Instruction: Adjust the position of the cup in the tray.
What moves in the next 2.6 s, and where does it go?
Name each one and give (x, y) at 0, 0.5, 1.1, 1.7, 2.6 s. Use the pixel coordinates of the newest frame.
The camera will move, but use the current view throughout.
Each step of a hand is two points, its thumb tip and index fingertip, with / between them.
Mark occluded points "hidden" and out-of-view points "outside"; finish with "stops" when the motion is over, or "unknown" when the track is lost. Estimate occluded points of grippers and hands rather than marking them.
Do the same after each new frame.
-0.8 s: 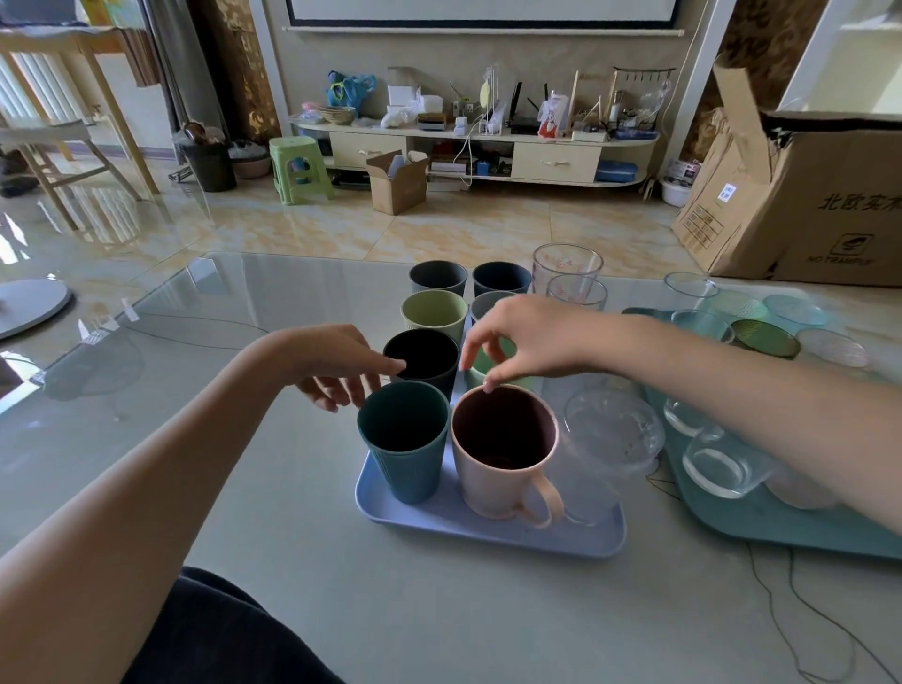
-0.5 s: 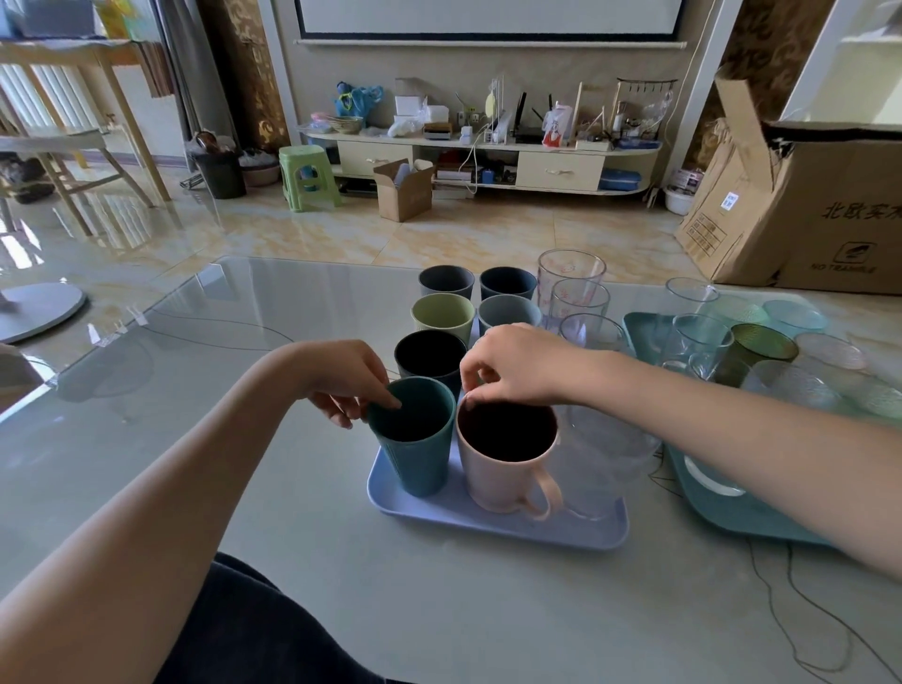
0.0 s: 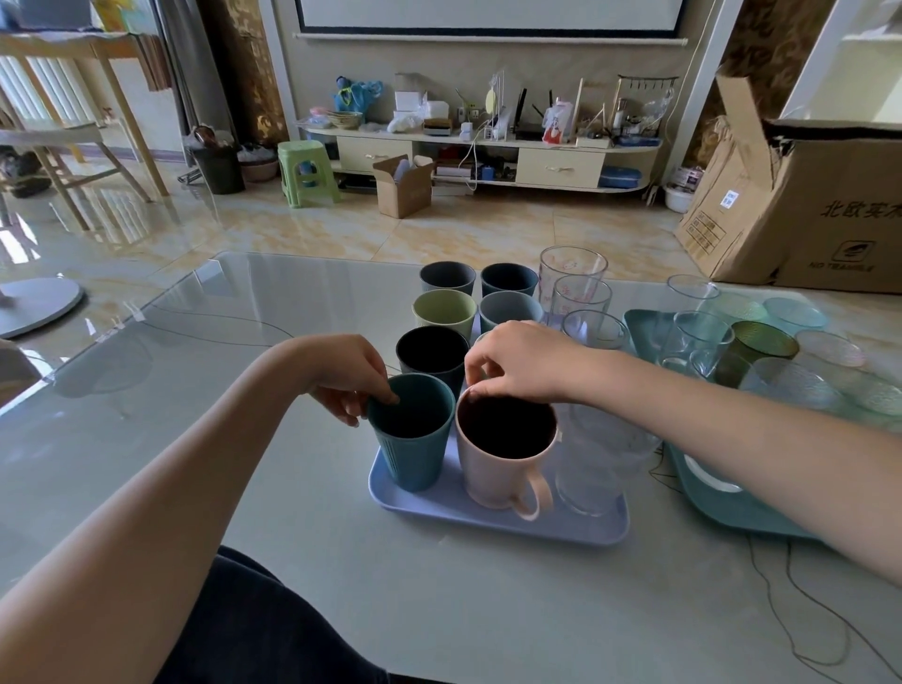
lavender plastic tray: (500, 451) (500, 451) (504, 450) (552, 433) (561, 435)
left hand: (392, 397)/(379, 400) (338, 407)/(339, 418) (372, 474)/(383, 458) (422, 458)/(431, 439) (427, 467)/(440, 445)
right hand: (462, 387)/(470, 386) (566, 330)/(553, 323) (616, 506)/(632, 546) (675, 498)/(676, 524) (631, 471)/(676, 443)

